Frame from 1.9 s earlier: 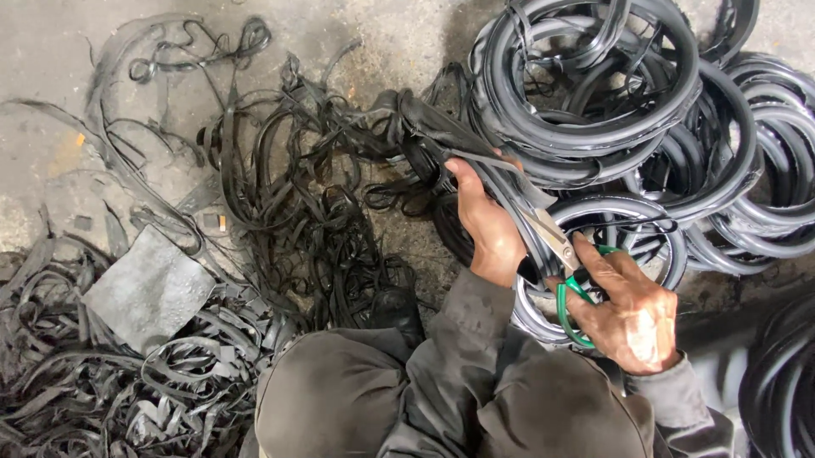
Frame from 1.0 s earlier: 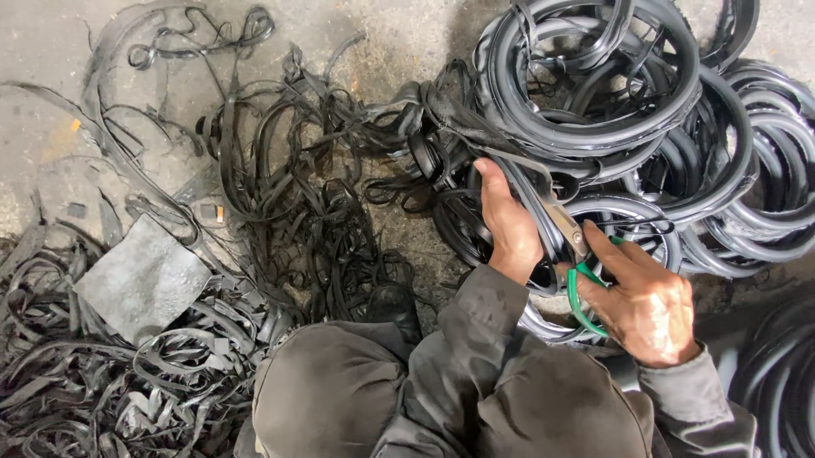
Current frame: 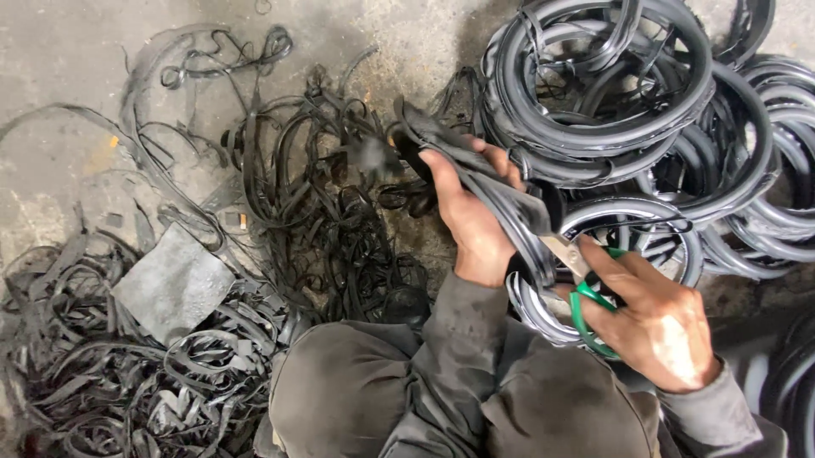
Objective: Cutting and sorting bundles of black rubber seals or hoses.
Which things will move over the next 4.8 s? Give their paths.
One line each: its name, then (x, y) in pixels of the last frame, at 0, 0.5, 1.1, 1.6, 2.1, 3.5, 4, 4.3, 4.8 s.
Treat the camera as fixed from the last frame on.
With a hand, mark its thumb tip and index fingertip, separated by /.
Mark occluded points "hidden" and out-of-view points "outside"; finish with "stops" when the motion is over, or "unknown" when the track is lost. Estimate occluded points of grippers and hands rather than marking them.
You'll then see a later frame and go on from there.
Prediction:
green-handled scissors: (582, 275) (569, 268) (563, 265) (567, 264) (570, 268) (572, 277) stops
black rubber ring seal: (481, 191) (475, 179) (476, 174) (483, 181) (485, 184) (489, 186) stops
thin black rubber trim strip: (522, 204) (525, 198) (534, 189) (537, 176) (538, 180) (544, 184) (545, 187) (549, 192) (553, 194)
left hand: (422, 155)/(479, 149) (441, 148)/(487, 151) (455, 151)/(509, 149) (477, 158)/(524, 144) (479, 164)/(525, 148) (472, 157)/(519, 143) (475, 157)/(526, 144) (483, 161)/(525, 146) (490, 162)/(535, 151)
right hand: (572, 301)/(579, 256) (565, 303)/(581, 251) (559, 295)/(574, 245) (566, 289)/(582, 240) (577, 297)/(562, 278) (562, 292)/(581, 242) (577, 297)/(558, 280) (577, 293)/(561, 277) (572, 285)/(570, 260)

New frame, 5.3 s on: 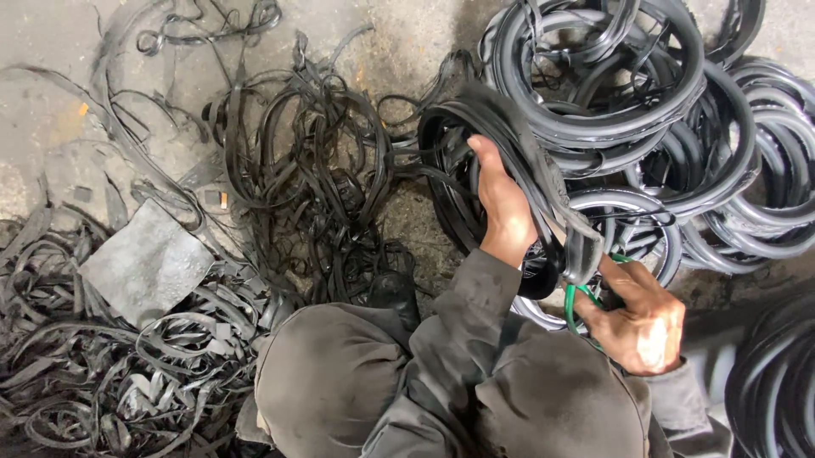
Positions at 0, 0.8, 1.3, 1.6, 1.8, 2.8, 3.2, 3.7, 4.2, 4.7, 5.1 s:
green-handled scissors: (581, 290) (579, 276) (577, 265) (588, 269) (590, 277) (598, 266) (594, 261) (587, 255) (583, 240) (580, 257) (579, 264)
black rubber ring seal: (494, 191) (496, 193) (496, 196) (505, 197) (511, 200) (519, 205) (516, 207) (511, 207) (510, 209) (510, 213) (499, 189)
thin black rubber trim strip: (560, 204) (562, 206) (561, 205) (573, 209) (579, 218) (564, 178) (557, 179) (550, 179) (549, 175) (527, 167) (534, 167)
left hand: (473, 139)/(523, 126) (487, 149)/(532, 139) (488, 155)/(535, 162) (487, 148)/(533, 155) (507, 146)/(529, 142) (491, 153)/(545, 147) (491, 162)/(541, 154) (490, 167)/(535, 161) (500, 172)/(538, 166) (447, 148)/(503, 144) (452, 144)/(508, 139)
right hand: (575, 291)/(597, 253) (570, 281)/(595, 255) (577, 279)/(567, 269) (582, 277)/(576, 272) (578, 288)/(577, 273) (597, 303)/(600, 267) (588, 290)/(609, 246) (583, 291)/(603, 243) (594, 279)/(579, 262) (579, 289)/(595, 239) (573, 290)/(594, 241)

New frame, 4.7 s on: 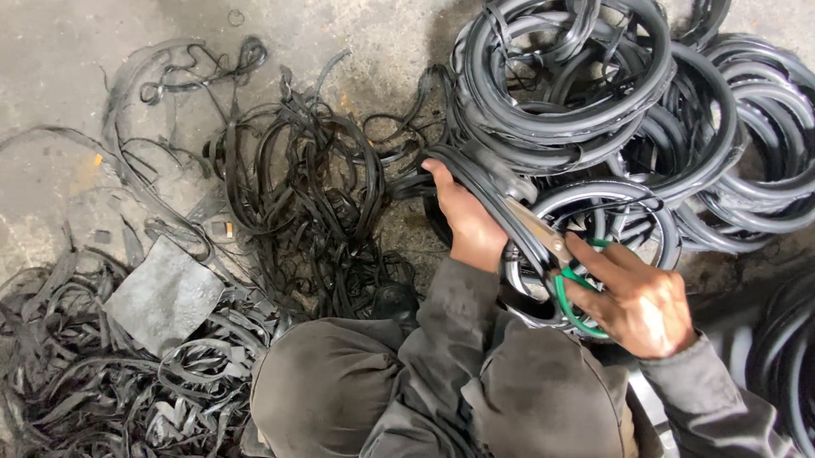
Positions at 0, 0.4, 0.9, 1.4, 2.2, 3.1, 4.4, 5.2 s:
green-handled scissors: (562, 257) (562, 263) (556, 259) (556, 256) (548, 244) (535, 213) (574, 270) hidden
black rubber ring seal: (494, 219) (476, 198) (476, 196) (473, 196) (471, 195) (476, 196) (482, 207) (462, 155)
left hand: (425, 162)/(479, 152) (425, 160)/(479, 148) (429, 163)/(481, 149) (433, 163)/(485, 150) (444, 164)/(496, 150) (465, 169)/(510, 162) (430, 154)/(482, 146) (464, 135)/(485, 149)
right hand: (564, 289)/(574, 237) (560, 290)/(572, 240) (553, 291)/(570, 256) (552, 286)/(568, 236) (551, 276)/(558, 232) (542, 244)/(547, 200) (577, 293)/(570, 254) unknown

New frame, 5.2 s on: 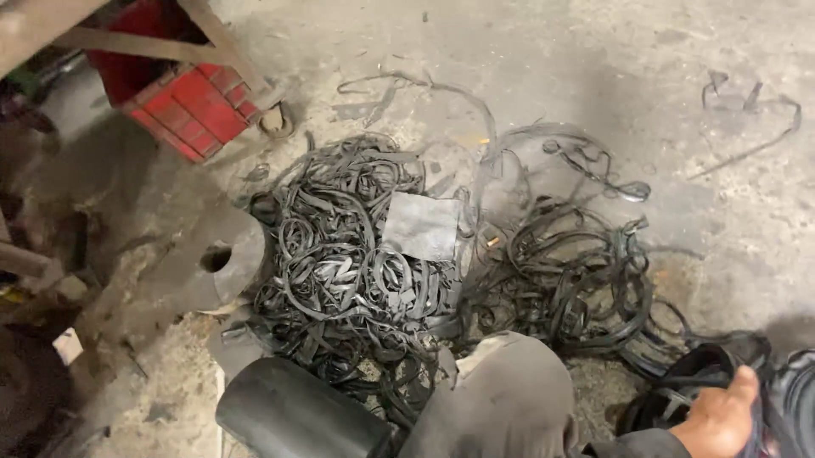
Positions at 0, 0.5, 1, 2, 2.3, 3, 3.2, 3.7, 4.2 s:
green-handled scissors: hidden hidden hidden hidden hidden outside outside outside (790, 430)
black rubber ring seal: (713, 388) (730, 416) (794, 434) (765, 442) (762, 420) (750, 451) (762, 452) outside outside
left hand: (743, 381)/(738, 409) (766, 363)/(802, 405) (773, 343)/outside (758, 379)/(784, 418) (782, 394)/(800, 432) (813, 427)/outside (805, 428)/outside (812, 433)/outside outside

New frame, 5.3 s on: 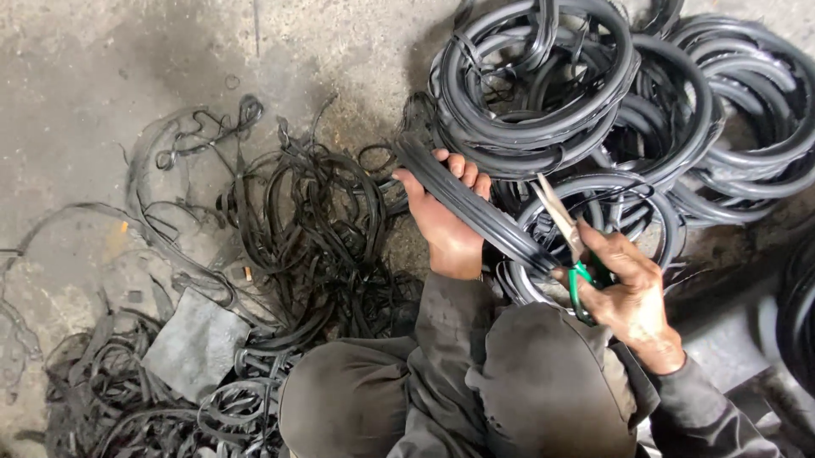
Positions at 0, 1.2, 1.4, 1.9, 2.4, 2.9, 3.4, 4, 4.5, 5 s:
green-handled scissors: (574, 252) (552, 252) (547, 253) (543, 250) (536, 244) (533, 239) (535, 253) (544, 254) (543, 250) (564, 249)
black rubber ring seal: (474, 207) (474, 180) (468, 181) (460, 181) (455, 178) (456, 180) (458, 191) (462, 191) (463, 190) (472, 191)
left hand: (393, 171)/(445, 155) (421, 168)/(474, 162) (419, 169)/(472, 164) (420, 170)/(473, 166) (421, 170)/(473, 168) (428, 171)/(480, 172) (400, 171)/(454, 163) (411, 171)/(464, 167) (417, 169)/(469, 166) (427, 167)/(479, 166)
right hand: (568, 272)/(583, 227) (551, 278)/(558, 236) (549, 277)/(553, 235) (542, 276)/(548, 235) (537, 273)/(540, 231) (535, 265)/(533, 237) (542, 278)/(536, 234) (548, 281)/(548, 232) (544, 277)/(548, 232) (571, 277)/(569, 223)

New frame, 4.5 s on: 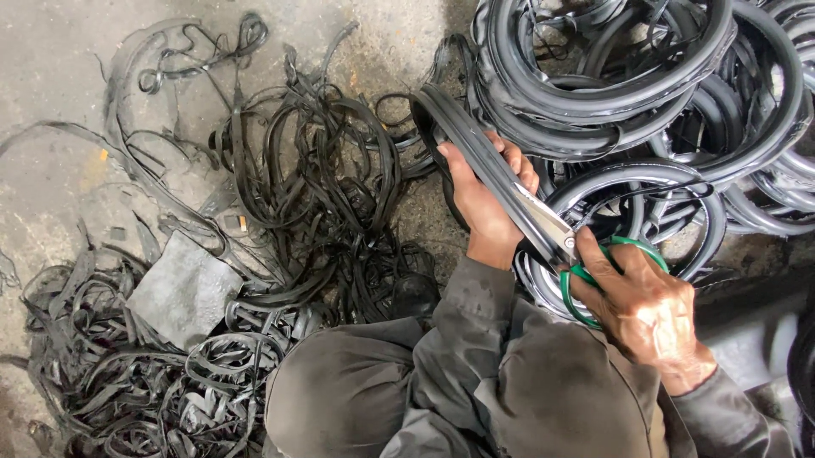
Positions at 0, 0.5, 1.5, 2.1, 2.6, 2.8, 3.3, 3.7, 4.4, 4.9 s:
green-handled scissors: (572, 253) (596, 255) (583, 241) (584, 262) (587, 260) (581, 258) (573, 245) (573, 238) (606, 263) (585, 256)
left hand: (437, 148)/(498, 148) (449, 146)/(509, 148) (471, 152)/(530, 155) (419, 143)/(483, 137) (438, 149)/(500, 147) (440, 151)/(502, 149) (448, 152)/(508, 150) (458, 154)/(515, 153) (416, 150)/(487, 147) (445, 157)/(510, 158)
right hand: (568, 282)/(582, 234) (599, 285)/(607, 226) (589, 280)/(580, 254) (588, 288)/(591, 236) (582, 286)/(594, 237) (578, 288)/(588, 235) (573, 280)/(582, 225) (571, 274)/(585, 216) (606, 283)/(613, 233) (583, 283)/(593, 230)

